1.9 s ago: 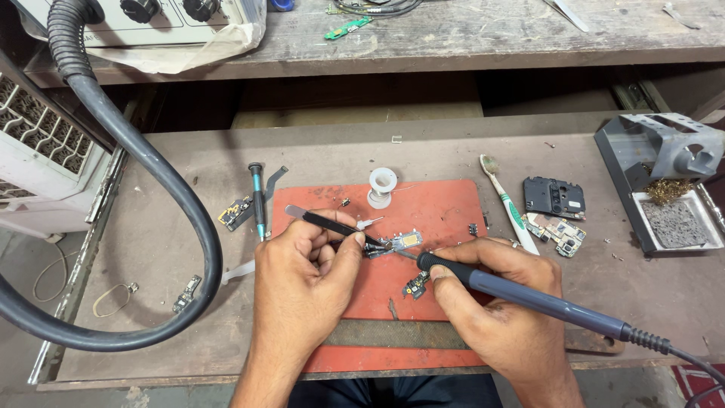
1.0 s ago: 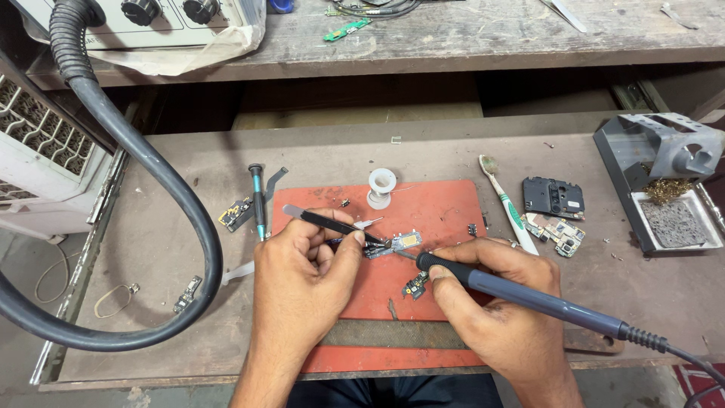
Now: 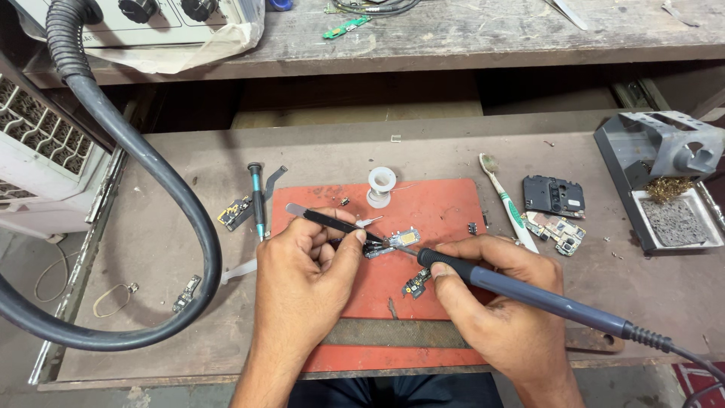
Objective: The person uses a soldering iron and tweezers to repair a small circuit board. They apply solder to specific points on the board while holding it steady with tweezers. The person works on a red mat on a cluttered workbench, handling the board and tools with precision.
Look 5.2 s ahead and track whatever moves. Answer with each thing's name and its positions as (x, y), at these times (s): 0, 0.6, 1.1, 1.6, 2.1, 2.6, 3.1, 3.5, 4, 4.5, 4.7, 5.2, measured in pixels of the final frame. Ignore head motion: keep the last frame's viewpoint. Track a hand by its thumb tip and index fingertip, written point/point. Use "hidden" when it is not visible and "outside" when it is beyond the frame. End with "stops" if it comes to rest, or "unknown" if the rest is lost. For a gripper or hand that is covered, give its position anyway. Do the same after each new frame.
blue-grey soldering iron: (522, 291) (520, 292) (520, 294) (518, 298) (515, 301) (517, 297) (516, 297) (516, 297) (512, 299) (513, 300) (512, 301) (513, 306)

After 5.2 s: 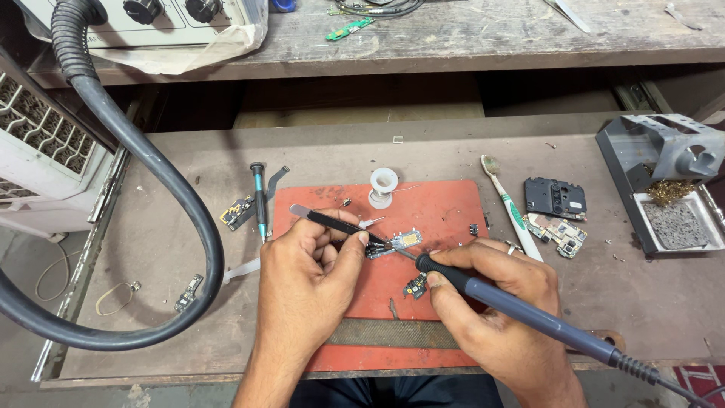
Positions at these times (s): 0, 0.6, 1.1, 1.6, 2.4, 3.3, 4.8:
blue-grey soldering iron: (514, 307) (519, 298) (515, 304) (518, 298) (518, 298) (516, 303) (528, 298)

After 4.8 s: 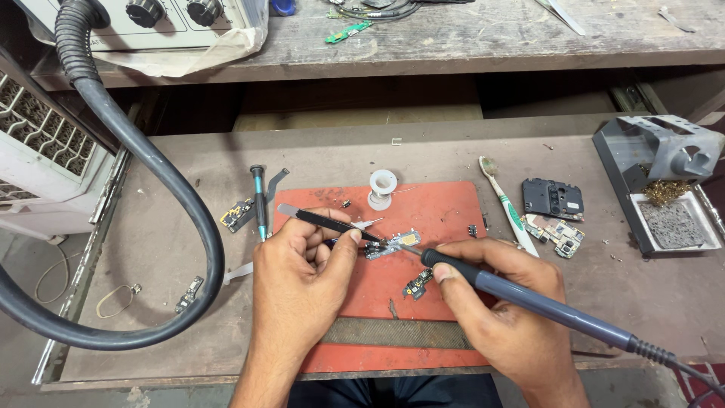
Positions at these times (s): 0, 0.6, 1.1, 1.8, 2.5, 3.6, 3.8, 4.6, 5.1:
blue-grey soldering iron: (526, 297) (530, 291) (529, 292) (527, 292) (529, 292) (537, 287) (537, 289) (552, 292) (553, 291)
black tweezers: (330, 224) (287, 193) (292, 205) (282, 199) (329, 237) (358, 217) (361, 222) (388, 225) (391, 230)
long blue circuit board: (392, 245) (392, 245) (392, 245) (392, 245) (392, 245) (392, 245) (392, 245) (404, 248) (409, 241)
tiny round silver component: hidden (343, 205) (332, 207) (314, 211) stops
left hand: (352, 236)/(350, 229) (311, 203)/(301, 192) (296, 213)/(298, 195) (294, 201)/(298, 185) (339, 231)/(344, 231) (378, 226)/(370, 211) (381, 231)/(366, 221) (407, 239)/(395, 227) (409, 245)/(397, 229)
right hand: (442, 269)/(440, 252) (446, 265)/(443, 250) (446, 266)/(443, 250) (445, 267)/(443, 251) (447, 266)/(445, 246) (462, 257)/(461, 234) (460, 259)/(460, 235) (475, 251)/(475, 229) (476, 252)/(475, 229)

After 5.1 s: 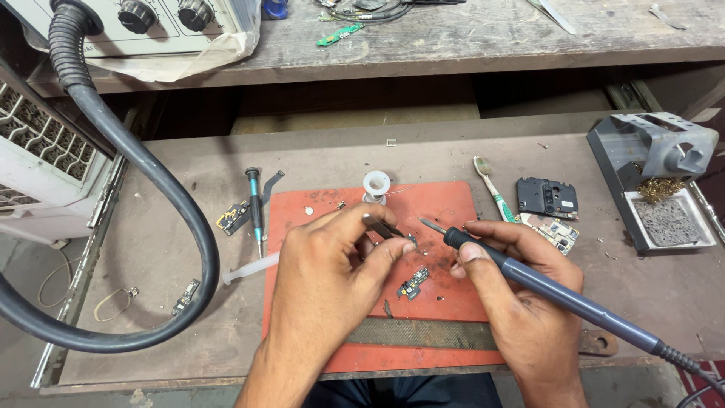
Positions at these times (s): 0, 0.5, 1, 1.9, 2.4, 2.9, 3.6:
black tweezers: (385, 230) (375, 216) (338, 224) (402, 287) (374, 244) (411, 238) (376, 218)
long blue circuit board: (404, 240) (412, 236) (427, 285) (417, 283) (409, 253) (417, 248) (405, 222)
left hand: (403, 245)/(392, 228) (404, 229)/(393, 216) (360, 233)/(349, 217) (414, 309)/(390, 303) (389, 265)/(367, 259) (405, 249)/(412, 227) (383, 223)/(388, 194)
right hand: (470, 250)/(469, 228) (480, 246)/(482, 224) (479, 245)/(479, 226) (480, 245)/(479, 225) (481, 245)/(483, 224) stops

